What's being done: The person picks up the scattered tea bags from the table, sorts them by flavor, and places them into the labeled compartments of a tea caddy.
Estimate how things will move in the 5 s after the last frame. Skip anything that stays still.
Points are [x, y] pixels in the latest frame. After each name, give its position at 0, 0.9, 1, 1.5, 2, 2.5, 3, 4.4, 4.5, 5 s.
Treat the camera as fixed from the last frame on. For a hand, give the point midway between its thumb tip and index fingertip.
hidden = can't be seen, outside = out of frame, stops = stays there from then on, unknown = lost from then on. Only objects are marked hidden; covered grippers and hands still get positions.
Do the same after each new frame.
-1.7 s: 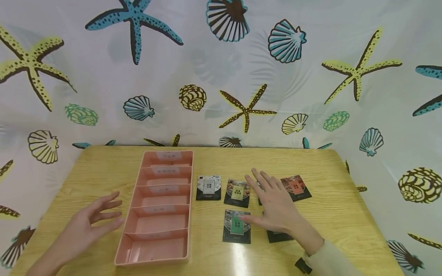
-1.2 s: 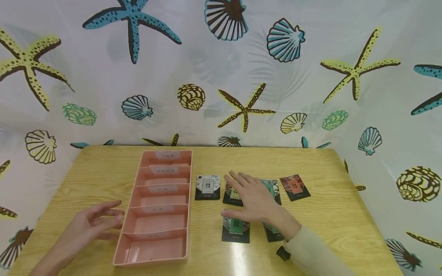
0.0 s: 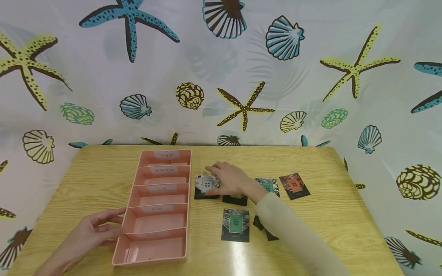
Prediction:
white-label tea bag: [207, 186] [207, 186] [207, 186] [206, 185] [207, 184] [206, 178] [194, 180] [169, 198] [172, 194] [172, 195]
right hand: [196, 175] [197, 178] [198, 178] [197, 174] [199, 172] [198, 171] [188, 172] [165, 185] [165, 184] [182, 176]

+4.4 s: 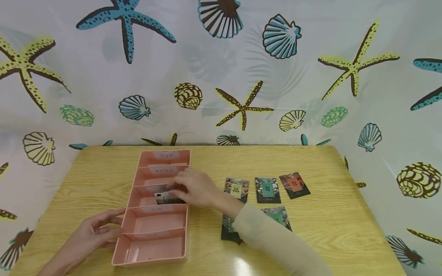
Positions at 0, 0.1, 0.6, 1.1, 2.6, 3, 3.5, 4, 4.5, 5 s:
yellow-label tea bag: hidden hidden hidden hidden [235, 191] [235, 191] [235, 190] [233, 186] [224, 177] [214, 168]
right hand: [164, 185] [164, 185] [181, 176] [199, 172] [225, 180] [225, 181] [226, 177] [224, 173] [217, 167] [209, 160]

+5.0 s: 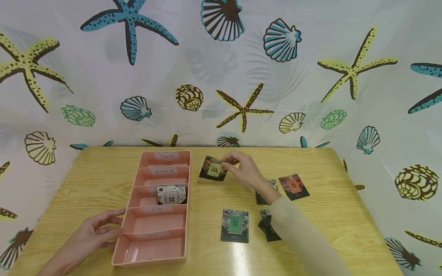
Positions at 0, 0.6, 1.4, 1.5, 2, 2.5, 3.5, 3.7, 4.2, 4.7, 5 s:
yellow-label tea bag: [214, 169] [202, 156] [180, 147] [178, 148] [173, 158] [176, 160] stops
right hand: [210, 161] [198, 148] [179, 140] [177, 141] [170, 149] [173, 149] [193, 154] [196, 158] [201, 173] [216, 187] [222, 193]

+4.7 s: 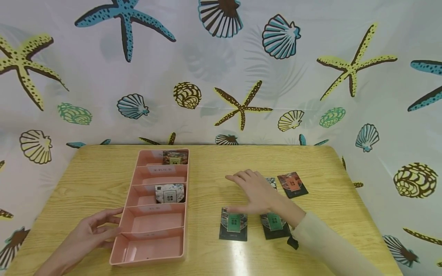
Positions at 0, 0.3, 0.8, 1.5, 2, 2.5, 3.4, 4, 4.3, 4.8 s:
green-label tea bag: [233, 224] [233, 224] [233, 224] [233, 224] [233, 225] [233, 224] [231, 218] [222, 204] [216, 200] [207, 196]
right hand: [214, 186] [221, 192] [223, 202] [224, 211] [224, 211] [224, 208] [224, 201] [219, 195] [215, 191] [208, 187]

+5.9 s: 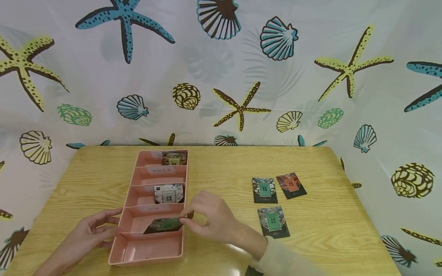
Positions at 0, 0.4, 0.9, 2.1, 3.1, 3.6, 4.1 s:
green-label tea bag: [164, 225] [156, 245] [161, 251] [165, 242] stops
right hand: [173, 210] [165, 226] [162, 234] [204, 206] [246, 190] [259, 192] [264, 199]

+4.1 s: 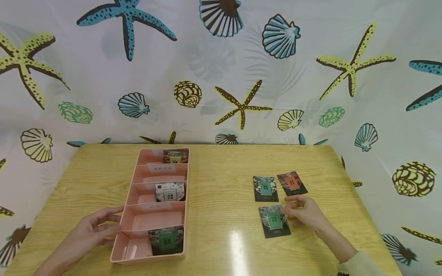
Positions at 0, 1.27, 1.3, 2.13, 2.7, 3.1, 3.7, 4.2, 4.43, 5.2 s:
green-label tea bag: [275, 222] [273, 221] [273, 221] [264, 215] [245, 215] [231, 215] [207, 220] [184, 222] [174, 224] [159, 233]
right hand: [265, 197] [259, 203] [259, 203] [252, 194] [235, 194] [223, 193] [201, 196] [182, 198] [173, 200] [156, 213]

